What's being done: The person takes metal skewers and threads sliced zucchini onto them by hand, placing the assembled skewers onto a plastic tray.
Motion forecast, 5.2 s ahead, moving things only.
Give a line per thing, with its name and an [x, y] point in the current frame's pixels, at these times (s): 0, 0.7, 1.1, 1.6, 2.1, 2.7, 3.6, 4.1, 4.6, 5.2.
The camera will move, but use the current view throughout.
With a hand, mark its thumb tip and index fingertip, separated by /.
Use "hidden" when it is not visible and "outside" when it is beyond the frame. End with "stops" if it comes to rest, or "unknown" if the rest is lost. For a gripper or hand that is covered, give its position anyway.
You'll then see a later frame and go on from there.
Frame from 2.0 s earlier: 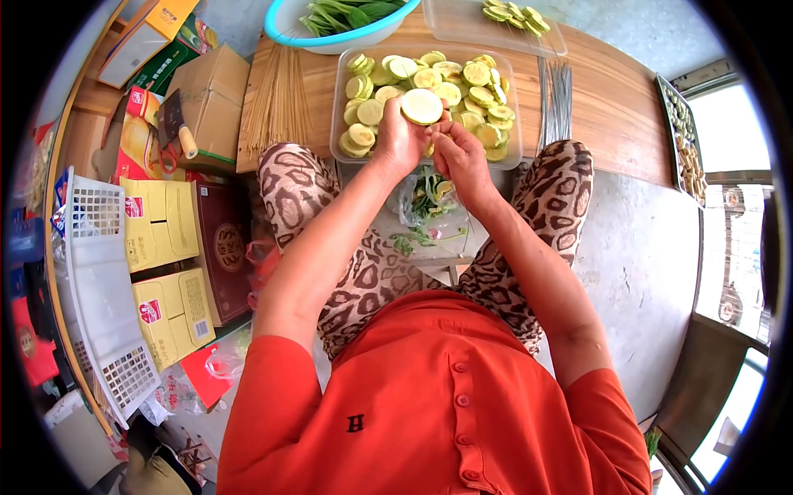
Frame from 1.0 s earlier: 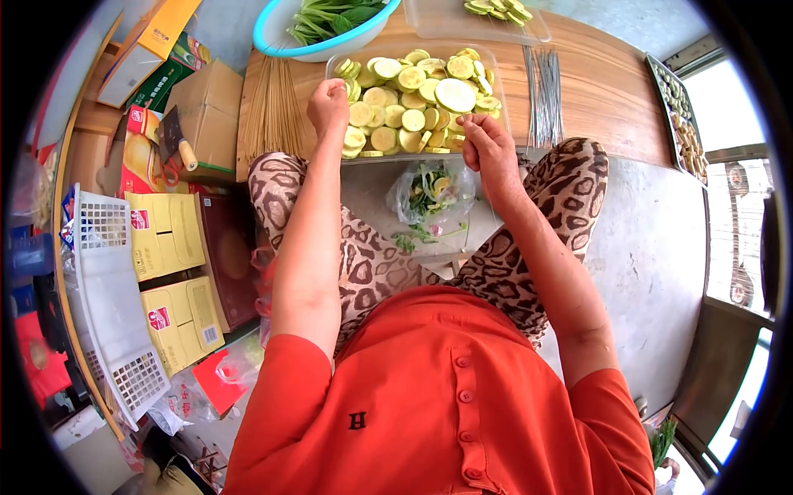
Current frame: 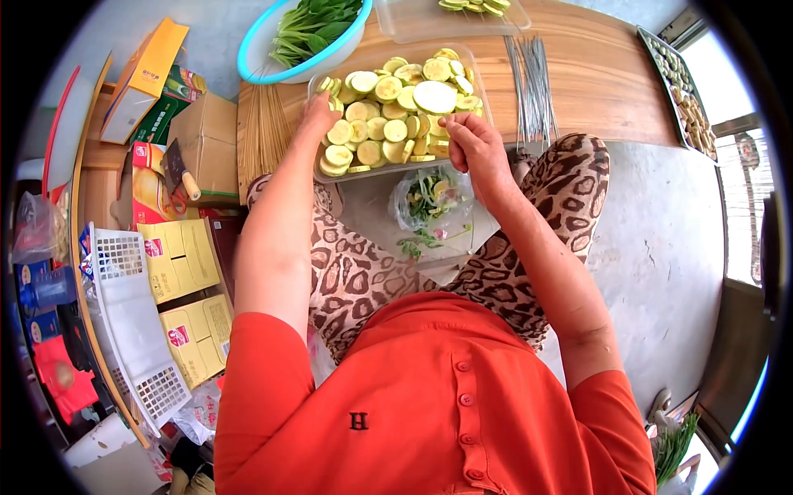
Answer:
thin metal skewer: [447, 123] [415, 139] [399, 160] [397, 160] [395, 162] [395, 161] [399, 148] stops
large pale zucchini slice: [435, 97] [396, 116] [377, 141] [376, 141] [375, 144] [374, 144] [382, 126] [374, 127] [377, 126] [381, 127]
yellow-centered zucchini slice: [332, 101] [330, 75] [341, 95] [344, 95] [341, 99] [341, 100] [366, 97] [355, 98] [359, 98] [362, 101]
left hand: [340, 114]/[329, 92] [311, 70]/[329, 69] [323, 94]/[340, 84] [324, 96]/[334, 84] [324, 97]/[337, 87] [326, 99]/[339, 86] [349, 94]/[369, 83] [333, 95]/[360, 80] [335, 96]/[363, 81] [338, 98]/[369, 85]
right hand: [451, 122]/[444, 127] [422, 140]/[415, 145] [404, 161]/[397, 168] [400, 160]/[394, 166] [400, 163]/[393, 169] [397, 164]/[392, 170] [401, 149]/[396, 155] [397, 156]/[390, 163] [396, 155]/[389, 163] [393, 148]/[387, 158]

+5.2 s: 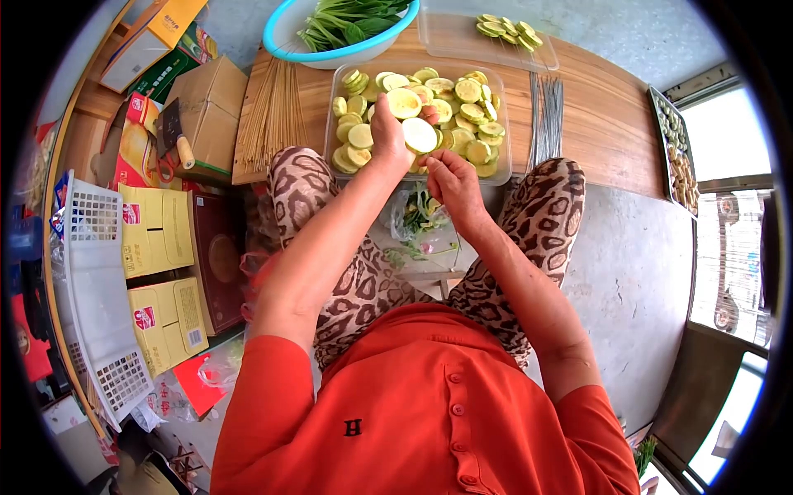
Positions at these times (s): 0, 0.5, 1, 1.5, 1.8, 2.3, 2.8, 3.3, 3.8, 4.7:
thin metal skewer: [431, 162] [418, 156] [448, 131] [539, 62] [537, 49] hidden hidden hidden hidden hidden
large pale zucchini slice: [419, 135] [396, 119] [418, 85] [526, 36] [526, 26] hidden hidden hidden hidden hidden
yellow-centered zucchini slice: [403, 104] [379, 91] [397, 58] [517, 21] [519, 16] hidden hidden hidden hidden hidden
thin metal skewer: hidden hidden hidden hidden hidden hidden hidden [554, 146] [554, 166] [530, 169]
left hand: [380, 95]/[413, 90] [348, 85]/[388, 81] [341, 83]/[369, 79] [377, 88]/[400, 93] [391, 94]/[409, 100] [418, 106]/[432, 113] [417, 109]/[428, 113] [420, 113]/[429, 117] [419, 115]/[427, 119] [432, 142]/[438, 141]
right hand: [430, 159]/[422, 167] [427, 163]/[417, 170] [471, 147]/[458, 155] [547, 68]/[537, 71] [539, 49]/[533, 52] [535, 67]/[531, 66] [563, 93]/[560, 100] [556, 145]/[555, 148] [561, 160]/[561, 162] [526, 195]/[524, 195]

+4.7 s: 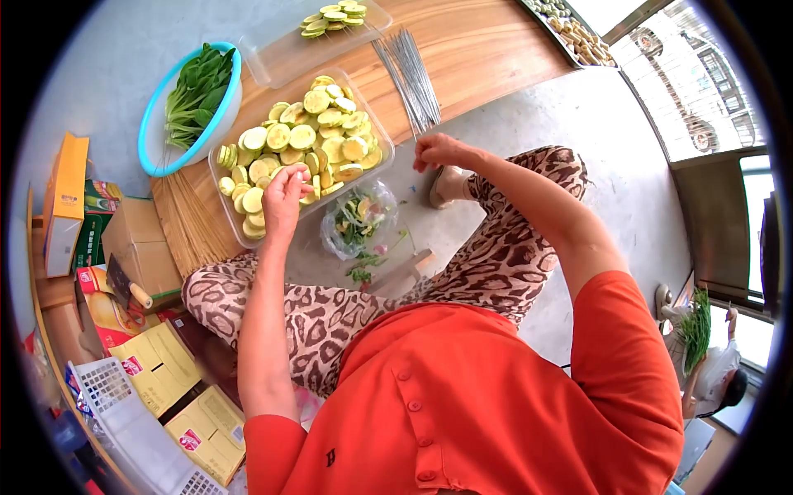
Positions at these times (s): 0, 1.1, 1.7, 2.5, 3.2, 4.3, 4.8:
thin metal skewer: [413, 130] [338, 222] [379, 113] [364, 165] [331, 200] [345, 217] [344, 219]
large round zucchini slice: hidden hidden hidden [296, 188] [238, 159] [257, 163] [261, 165]
left hand: [299, 174]/[305, 169] [279, 213]/[300, 189] [231, 175]/[235, 167] [300, 191]/[290, 188] [216, 162]/[240, 148] [236, 164]/[256, 143] [244, 161]/[265, 144]
right hand: [424, 156]/[422, 158] [384, 244]/[376, 247] [383, 119]/[373, 130] [356, 153]/[352, 168] [327, 193]/[318, 206] [315, 201]/[306, 213] [313, 200]/[306, 213]

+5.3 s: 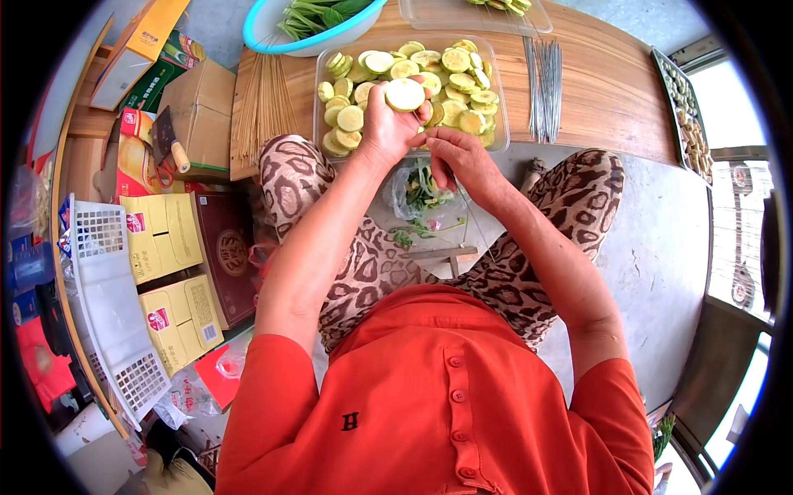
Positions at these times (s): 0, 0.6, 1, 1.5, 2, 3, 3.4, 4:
thin metal skewer: [454, 178] [448, 157] [438, 147] [472, 115] [482, 113] [485, 126] [460, 142] [441, 146]
large round zucchini slice: [404, 95] [418, 99] [408, 99] [457, 76] [472, 73] [471, 87] [434, 104] [411, 111]
white-fleshed zucchini slice: hidden hidden hidden hidden hidden [379, 62] [367, 66] [367, 78]
left hand: [387, 81]/[419, 81] [400, 86]/[436, 86] [390, 89]/[424, 84] [335, 73]/[347, 70] [360, 56]/[359, 46] [380, 87]/[375, 79] [355, 56]/[364, 60] [339, 67]/[381, 62]
right hand: [432, 142]/[415, 150] [435, 126]/[424, 138] [434, 133]/[425, 142] [473, 113]/[459, 118] [486, 110]/[472, 114] [488, 121]/[473, 127] [463, 139]/[450, 148] [442, 145]/[430, 156]

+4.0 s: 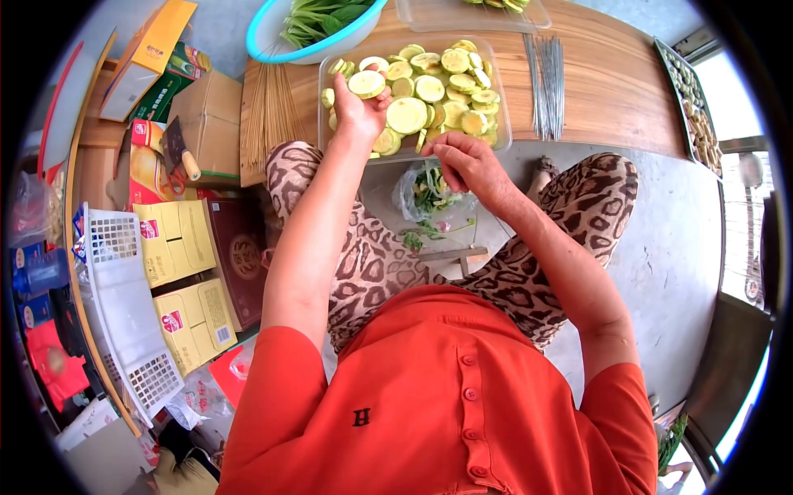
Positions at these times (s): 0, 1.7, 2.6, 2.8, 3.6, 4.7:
thin metal skewer: [437, 148] hidden [434, 147] [433, 143] [424, 138] [421, 136]
white-fleshed zucchini slice: [365, 84] [371, 88] [379, 89] [388, 93] [379, 89] [374, 84]
left hand: [338, 75]/[378, 67] [342, 75]/[382, 73] [354, 77]/[392, 75] [359, 79]/[396, 79] [355, 74]/[388, 74] [342, 71]/[381, 68]

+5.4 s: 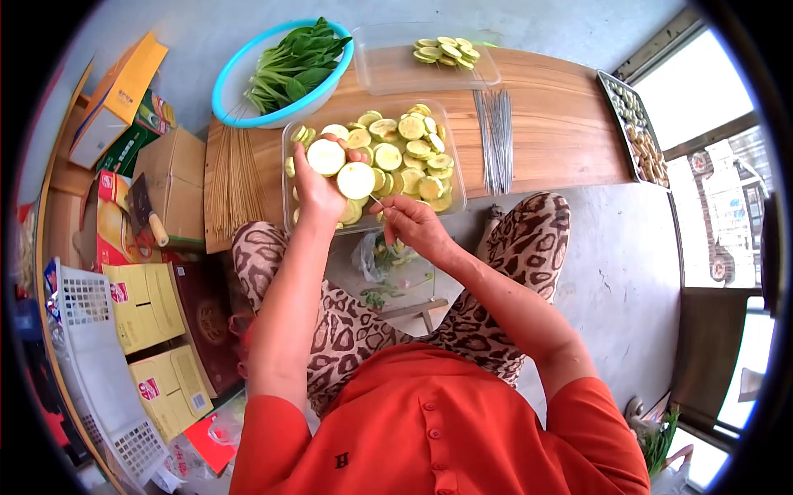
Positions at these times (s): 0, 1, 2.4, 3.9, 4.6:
thin metal skewer: [382, 204] [379, 209] [423, 58] hidden hidden
large round zucchini slice: [356, 181] [332, 199] [404, 44] [423, 55] hidden
white-fleshed zucchini slice: [326, 157] [312, 167] [384, 41] [403, 47] hidden
left hand: [300, 142]/[333, 138] [307, 144]/[336, 141] [274, 145]/[310, 135] [224, 193]/[246, 189] [252, 204]/[267, 198]
right hand: [387, 210]/[375, 213] [383, 212]/[367, 213] [412, 62]/[412, 68] [504, 434]/[479, 414] [480, 421]/[463, 411]

